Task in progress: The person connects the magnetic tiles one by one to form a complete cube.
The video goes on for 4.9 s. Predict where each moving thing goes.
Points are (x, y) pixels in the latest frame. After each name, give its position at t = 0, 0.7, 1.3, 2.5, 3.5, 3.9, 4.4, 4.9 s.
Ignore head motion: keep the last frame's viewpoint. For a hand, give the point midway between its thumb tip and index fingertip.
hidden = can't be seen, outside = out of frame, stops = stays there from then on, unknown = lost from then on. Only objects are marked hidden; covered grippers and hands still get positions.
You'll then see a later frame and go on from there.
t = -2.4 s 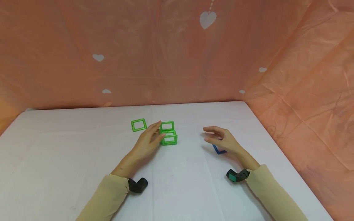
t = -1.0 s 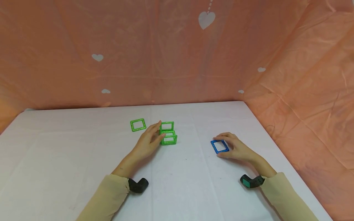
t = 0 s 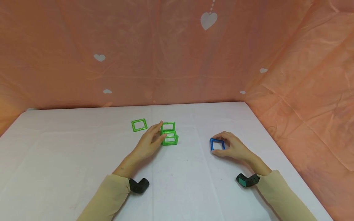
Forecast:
blue square magnetic tile: (217, 145) (205, 140) (196, 136) (184, 133) (178, 133) stops
right hand: (211, 146) (200, 138) (193, 132) (183, 130) (177, 131) (175, 129) (174, 132) (173, 132)

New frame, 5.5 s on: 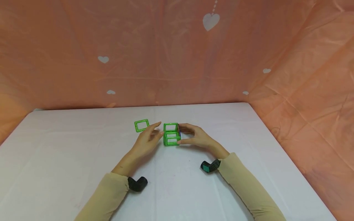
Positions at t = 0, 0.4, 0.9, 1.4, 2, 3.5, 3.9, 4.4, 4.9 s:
green square magnetic tile: (142, 125) (142, 125) (143, 125) (143, 125) (144, 127) (159, 122) (162, 123) (168, 126) (171, 127)
left hand: (159, 128) (150, 126) (143, 124) (141, 124) (140, 128) (156, 123) (160, 124) (165, 126) (168, 127)

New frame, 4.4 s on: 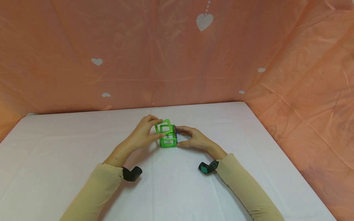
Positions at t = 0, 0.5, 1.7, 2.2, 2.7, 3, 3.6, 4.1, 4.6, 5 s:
left hand: (161, 128) (164, 128) (164, 131) (162, 131) (162, 135) (162, 138) (162, 139) (157, 129) (157, 132) (158, 133)
right hand: (174, 136) (174, 136) (173, 137) (171, 134) (170, 135) (169, 137) (170, 139) (171, 129) (175, 129) (173, 132)

